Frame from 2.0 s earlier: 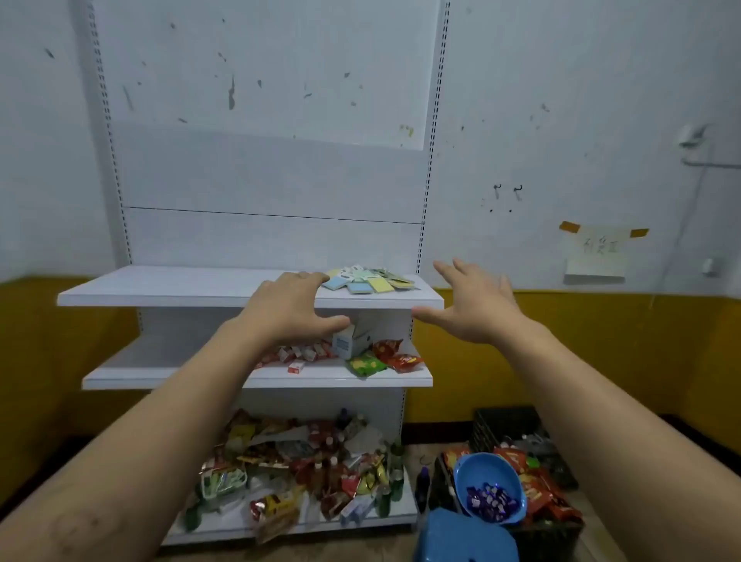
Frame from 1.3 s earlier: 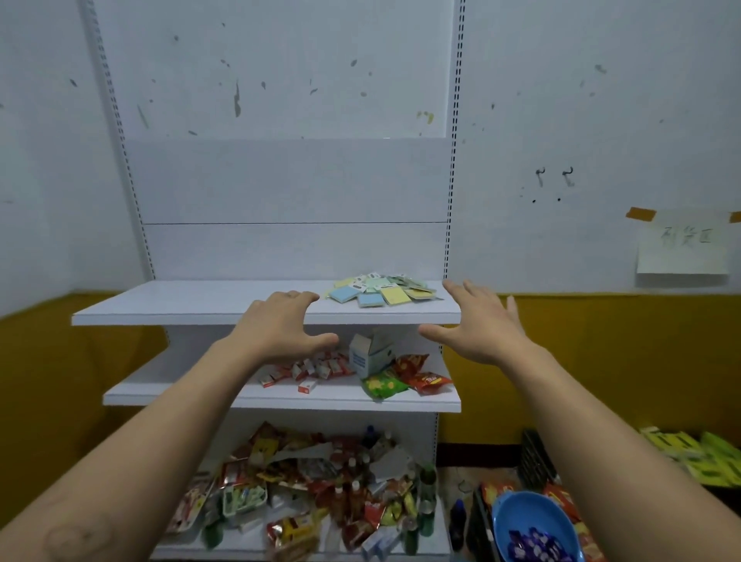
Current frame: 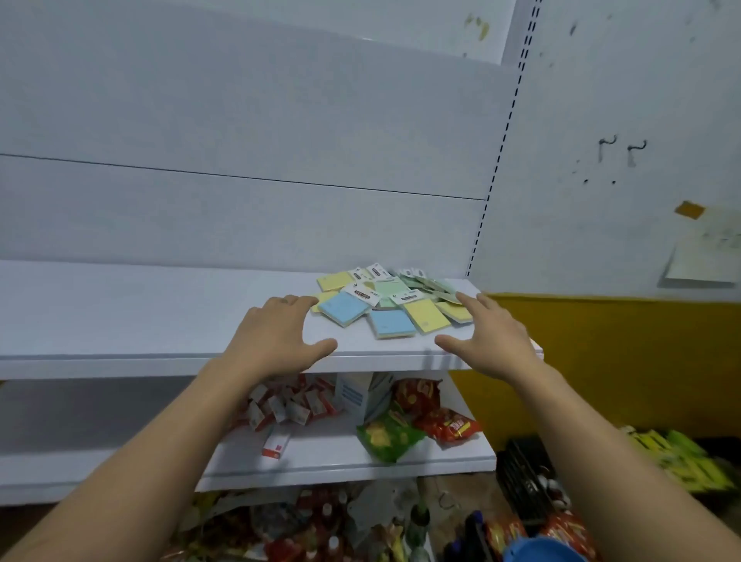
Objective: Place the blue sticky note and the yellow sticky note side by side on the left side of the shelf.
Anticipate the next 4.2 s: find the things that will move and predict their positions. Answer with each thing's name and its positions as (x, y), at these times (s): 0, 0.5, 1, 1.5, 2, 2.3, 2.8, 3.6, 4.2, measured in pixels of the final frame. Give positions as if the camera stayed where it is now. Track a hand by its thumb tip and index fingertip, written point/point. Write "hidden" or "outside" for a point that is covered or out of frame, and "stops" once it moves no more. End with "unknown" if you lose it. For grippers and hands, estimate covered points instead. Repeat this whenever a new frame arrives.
blue sticky note pack: (346, 306) (346, 306) (346, 306) (352, 305) (348, 304) (343, 310) (343, 288) (135, 248) outside
yellow sticky note pack: (424, 313) (424, 313) (424, 313) (417, 307) (425, 311) (430, 311) (427, 294) (258, 233) (54, 231)
left hand: (336, 336)/(318, 291) (363, 309)/(348, 279) (361, 311)/(348, 286) (359, 312)/(341, 285) (361, 312)/(332, 280) (343, 297)/(324, 282) (340, 283)/(330, 275) (125, 243)/(114, 237) outside
right hand: (433, 333)/(457, 287) (419, 311)/(434, 282) (410, 312)/(425, 294) (410, 313)/(425, 288) (429, 310)/(437, 284) (428, 312)/(439, 301) (432, 291)/(440, 290) (264, 236)/(271, 231) (64, 232)/(73, 226)

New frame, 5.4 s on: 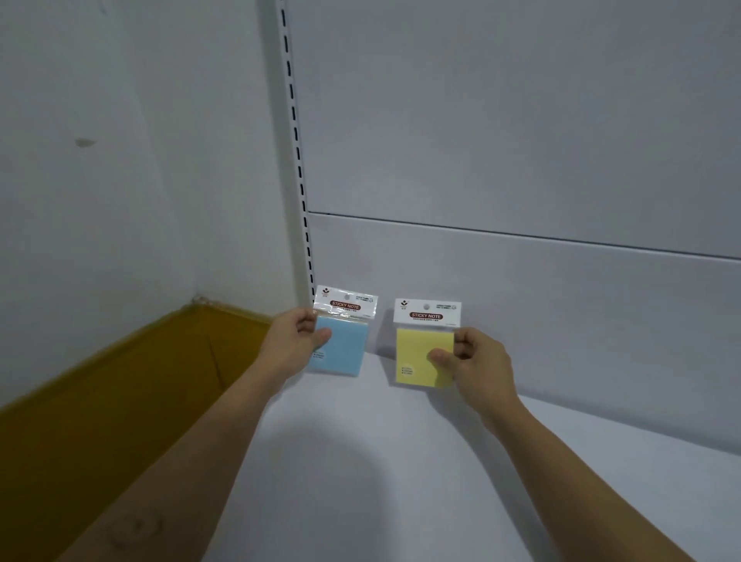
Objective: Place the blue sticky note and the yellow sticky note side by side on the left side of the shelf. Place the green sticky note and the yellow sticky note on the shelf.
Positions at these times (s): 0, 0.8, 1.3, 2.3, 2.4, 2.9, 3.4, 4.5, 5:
yellow sticky note pack: (425, 348) (389, 339) (391, 339) (388, 337) (386, 336) (385, 338) (385, 338) hidden hidden
left hand: (328, 333)/(326, 324) (331, 319)/(328, 317) (333, 335)/(327, 316) (326, 336)/(322, 319) (327, 336)/(322, 318) (341, 311)/(324, 278) (633, 424)/(604, 336) unknown
right hand: (433, 356)/(440, 348) (403, 346)/(411, 343) (402, 365)/(410, 356) (397, 357)/(411, 356) (394, 356)/(411, 356) (426, 356)/(478, 311) outside unknown

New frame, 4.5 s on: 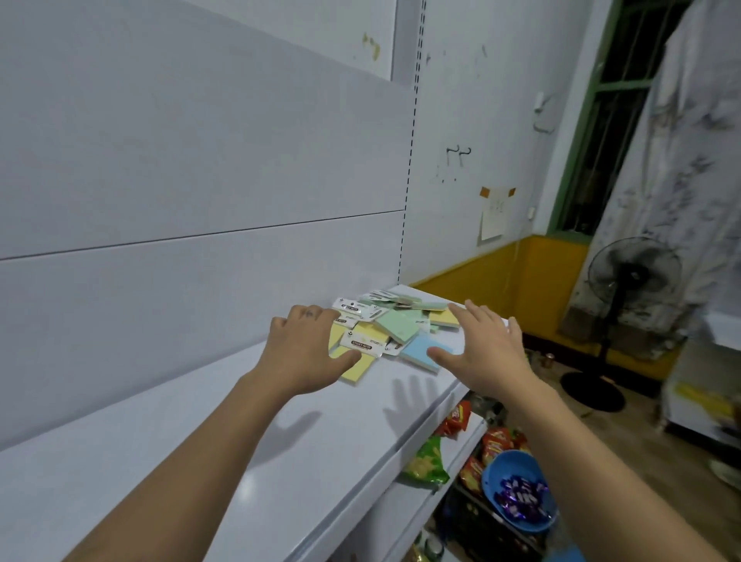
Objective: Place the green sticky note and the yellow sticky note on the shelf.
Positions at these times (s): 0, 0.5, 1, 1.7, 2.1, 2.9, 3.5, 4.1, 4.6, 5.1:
green sticky note pack: (394, 323) (394, 323) (394, 323) (400, 319) (398, 319) (410, 312) (411, 304) (369, 282) (293, 292) (178, 341)
yellow sticky note pack: (443, 317) (443, 317) (443, 317) (443, 317) (449, 319) (468, 318) (468, 298) (420, 274) (350, 270) (280, 291)
left hand: (358, 346)/(339, 307) (368, 330)/(352, 304) (395, 309)/(374, 294) (406, 313)/(374, 304) (406, 319)/(371, 300) (407, 322)/(400, 307) (405, 310)/(399, 300) (362, 288)/(354, 280) (285, 301)/(272, 292) (177, 363)/(140, 358)
right hand: (427, 342)/(450, 295) (423, 329)/(440, 296) (444, 305)/(451, 285) (441, 308)/(459, 314) (442, 317)/(468, 299) (461, 319)/(479, 325) (467, 298)/(470, 292) (420, 276)/(421, 264) (348, 275)/(352, 261) (280, 297)/(286, 280)

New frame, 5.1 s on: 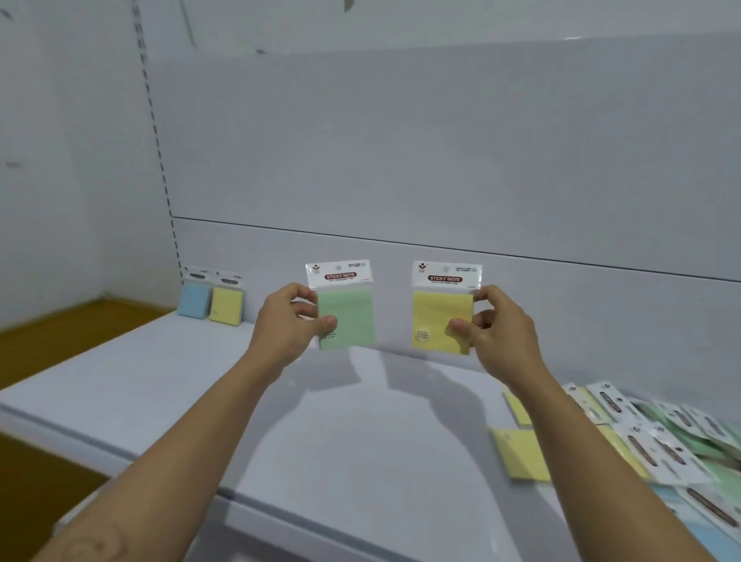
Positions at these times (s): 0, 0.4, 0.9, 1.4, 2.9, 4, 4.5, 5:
green sticky note pack: (344, 311) (215, 315) (109, 327) (143, 307) (217, 290) (257, 307) (248, 304) (248, 304)
yellow sticky note pack: (443, 314) (319, 306) (234, 318) (234, 308) (218, 299) stops
left hand: (335, 325)/(317, 308) (207, 326)/(187, 308) (102, 335)/(78, 322) (131, 315)/(117, 302) (217, 301)/(210, 287) (219, 317)/(223, 312) (222, 320)/(230, 310) (235, 322)/(250, 298)
right hand: (450, 322)/(464, 308) (325, 315)/(338, 298) (240, 326)/(252, 314) (241, 320)/(247, 313) (237, 307)/(239, 292) (274, 314)/(280, 314) (262, 319)/(289, 304) (263, 327)/(299, 298)

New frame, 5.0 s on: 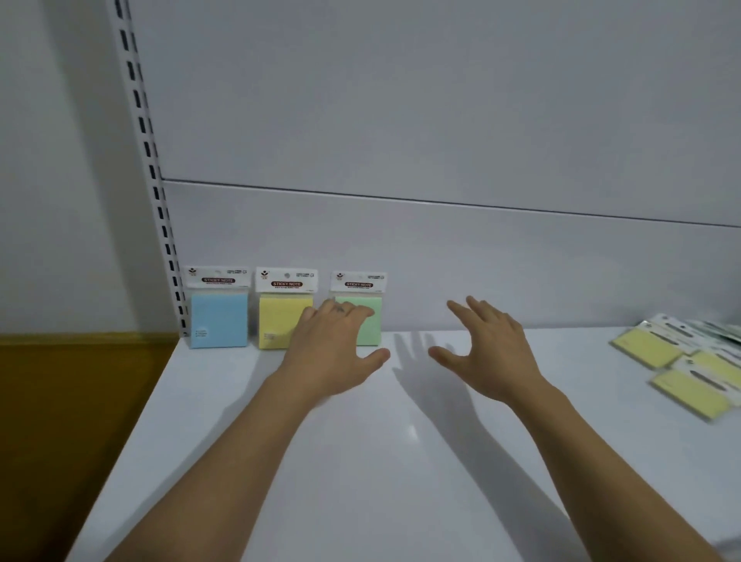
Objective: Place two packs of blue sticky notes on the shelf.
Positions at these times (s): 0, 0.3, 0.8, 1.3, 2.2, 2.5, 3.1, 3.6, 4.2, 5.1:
left hand: (388, 345)/(372, 303) (487, 347)/(469, 298) outside outside outside outside outside outside outside outside
right hand: (431, 343)/(451, 294) (519, 348)/(538, 299) outside outside outside outside outside outside outside outside

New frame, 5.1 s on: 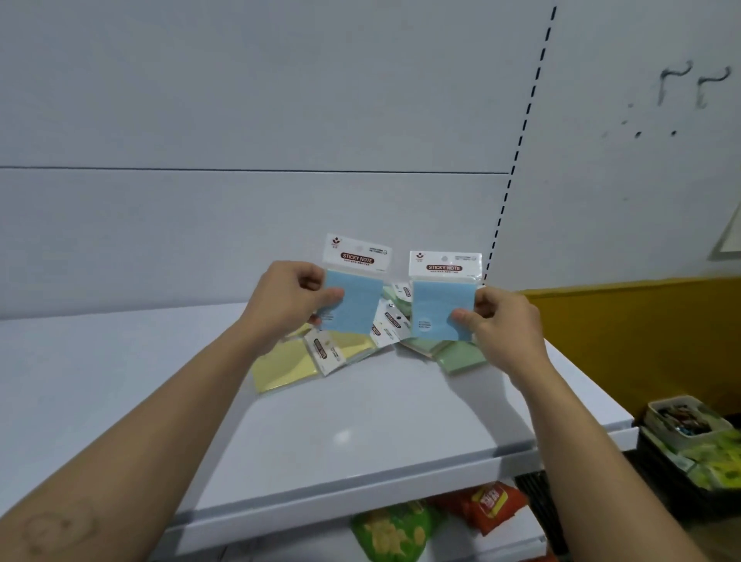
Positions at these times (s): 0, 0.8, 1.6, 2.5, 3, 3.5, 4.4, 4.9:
blue sticky note pack: (443, 302) (164, 273) outside outside outside outside outside outside
blue sticky note pack: (351, 293) outside outside outside outside outside outside outside
left hand: (341, 295)/(334, 291) outside outside outside outside outside outside outside
right hand: (453, 312)/(460, 310) (168, 284)/(186, 280) outside outside outside outside outside outside

